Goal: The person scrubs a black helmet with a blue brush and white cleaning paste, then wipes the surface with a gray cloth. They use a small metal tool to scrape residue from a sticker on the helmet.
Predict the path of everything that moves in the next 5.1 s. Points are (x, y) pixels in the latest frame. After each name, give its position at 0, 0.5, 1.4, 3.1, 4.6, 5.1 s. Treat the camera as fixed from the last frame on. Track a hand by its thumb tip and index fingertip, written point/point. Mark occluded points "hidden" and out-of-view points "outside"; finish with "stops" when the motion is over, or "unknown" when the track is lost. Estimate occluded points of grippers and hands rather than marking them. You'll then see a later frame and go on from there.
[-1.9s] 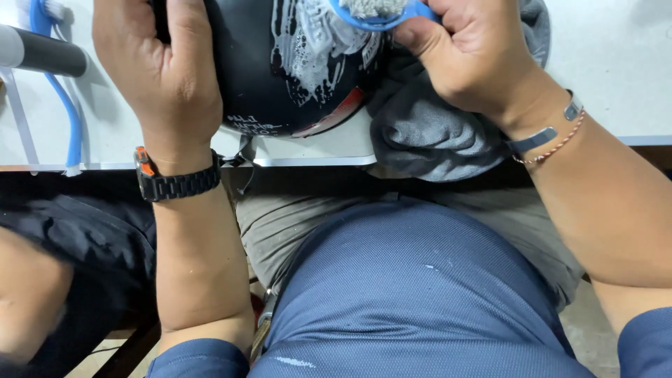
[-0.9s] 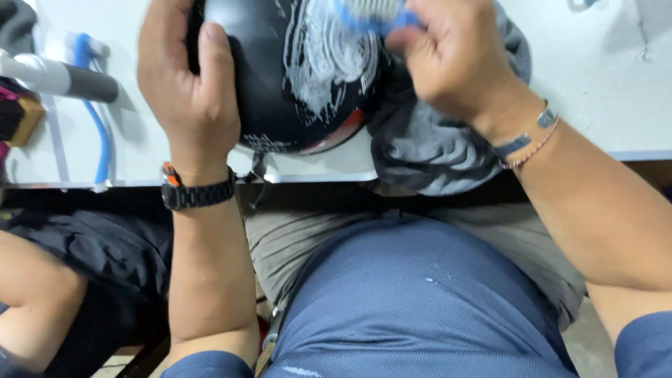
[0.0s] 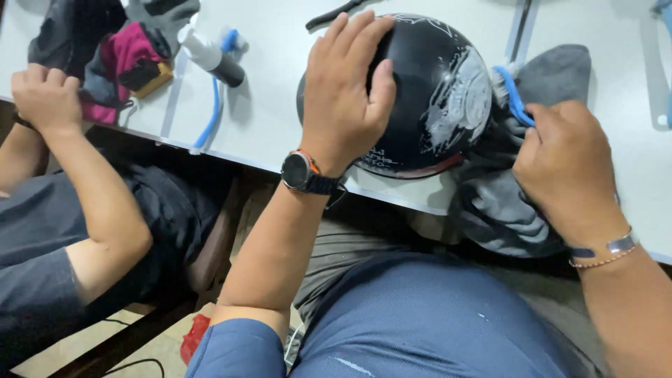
black helmet with white stickers: (399, 94) (390, 97) (390, 97) (390, 97) (397, 109) (400, 109)
blue long-handled scrub brush with gray bristles: (533, 130) (555, 136) (555, 136) (567, 116) (532, 133) (540, 136)
left hand: (386, 66)/(390, 21) (466, 89)/(488, 46) (549, 253)/(527, 256) (312, 128)/(314, 118) (403, 50)/(420, 18) (404, 51)/(419, 20)
right hand: (541, 132)/(539, 128) (410, 244)/(436, 193) (425, 316)/(469, 271) (551, 106)/(536, 119) (509, 114)/(525, 153) (511, 121)/(526, 153)

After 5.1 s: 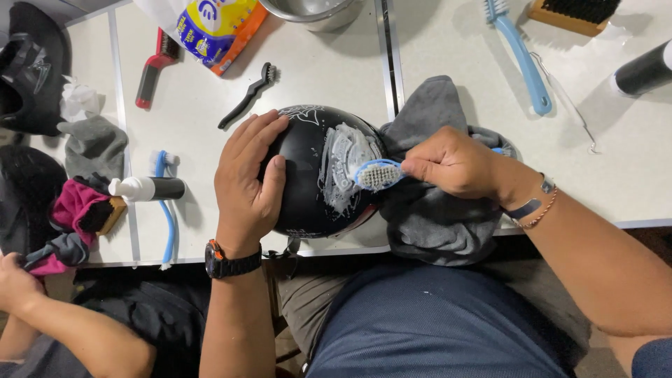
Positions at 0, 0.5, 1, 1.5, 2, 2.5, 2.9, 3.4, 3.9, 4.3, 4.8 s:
blue long-handled scrub brush with gray bristles: (428, 164) (482, 101) (478, 149) (434, 219) (425, 220) (415, 189) (428, 210) (425, 201) (429, 200) (429, 211) (428, 198)
left hand: (278, 154)/(285, 118) (276, 153)/(282, 121) (264, 156)/(277, 129) (268, 160)/(277, 127) (271, 164)/(280, 133) (272, 163)/(280, 132) (273, 165)/(280, 133) (274, 165)/(281, 134) (275, 164)/(278, 133) stops
right hand: (405, 155)/(428, 176) (470, 74)/(449, 82) (467, 134)/(443, 126) (415, 202)/(396, 176) (407, 212)/(390, 174) (400, 187)/(384, 154) (405, 200)/(387, 162) (405, 202)/(388, 167) (404, 196)/(387, 162) (412, 217)/(389, 187) (413, 213)/(391, 176)

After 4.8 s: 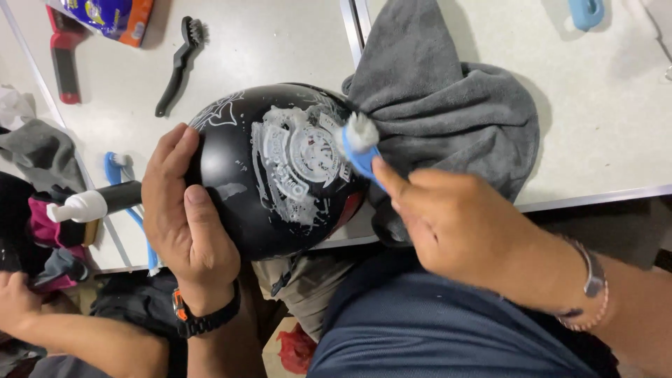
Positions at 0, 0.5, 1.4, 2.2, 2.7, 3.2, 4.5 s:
black helmet with white stickers: (273, 172) (273, 180) (242, 181) (243, 186) (242, 192) (256, 193) (253, 199)
blue long-handled scrub brush with gray bristles: (410, 205) (386, 187) (373, 191) (375, 141) (425, 193) (549, 48) (551, 53)
large gray cloth: (441, 118) (441, 118) (441, 118) (441, 118) (441, 118) (441, 118) (417, 168)
right hand: (401, 208)/(365, 166) (377, 182)/(336, 153) (402, 180)/(325, 175) (389, 130)/(313, 122) (436, 177)/(366, 173) (533, 55)/(517, 24) (422, 109)/(420, 107)

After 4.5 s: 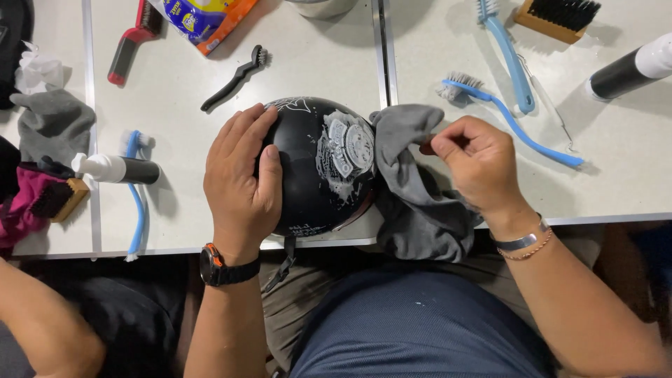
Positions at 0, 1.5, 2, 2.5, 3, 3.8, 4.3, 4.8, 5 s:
black helmet with white stickers: (310, 166) (311, 167) (306, 162) (310, 160) (312, 160) (315, 156) (321, 152) (329, 140) (330, 132)
large gray cloth: (418, 184) (421, 175) (384, 183) (387, 181) (393, 181) (399, 196) (409, 192) stops
left hand: (271, 145)/(275, 109) (270, 148)/(275, 112) (271, 145)/(277, 110) (268, 143)/(276, 108) (271, 142)/(277, 111) (274, 138)/(282, 108) (276, 137)/(281, 108) (279, 132)/(281, 106) (282, 121)/(284, 98)
right hand: (430, 139)/(429, 137) (440, 112)/(432, 95) (343, 222)/(325, 184) (341, 176)/(309, 135) (358, 161)/(331, 133) (355, 148)/(343, 140) (392, 124)/(374, 114) (398, 111)/(383, 103) (393, 117)/(384, 100)

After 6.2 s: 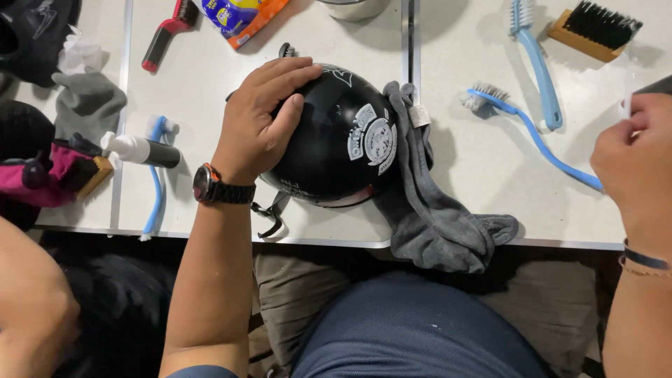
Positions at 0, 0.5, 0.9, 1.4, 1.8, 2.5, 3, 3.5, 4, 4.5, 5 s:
black helmet with white stickers: (323, 134) (322, 128) (324, 117) (326, 116) (328, 116) stops
thin metal pick tool: (627, 103) (445, 79) (444, 102) stops
right hand: (617, 115)/(627, 105) (410, 94)/(410, 93) (406, 115)/(413, 109) (401, 122)/(411, 114) (400, 124)/(411, 117) (401, 124)/(412, 117) (406, 127)/(417, 117) (413, 121)/(416, 114) (404, 116)/(418, 114) stops

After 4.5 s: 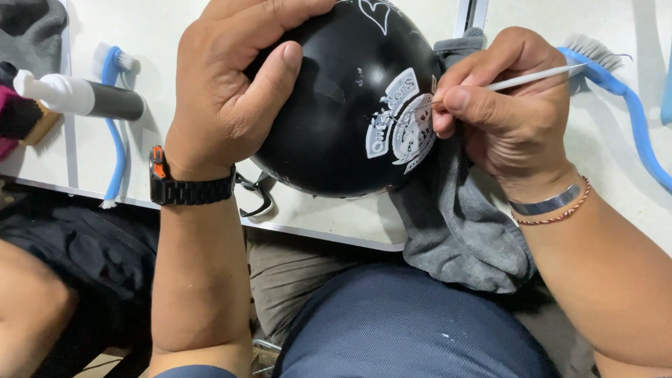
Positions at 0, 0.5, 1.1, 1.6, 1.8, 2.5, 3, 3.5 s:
left hand: (295, 43)/(328, 5) (296, 43)/(328, 5) (295, 44)/(327, 5) (293, 45)/(323, 6) (291, 43)/(320, 10) (289, 45)/(294, 51) (291, 41)/(264, 72) (288, 39)/(252, 72)

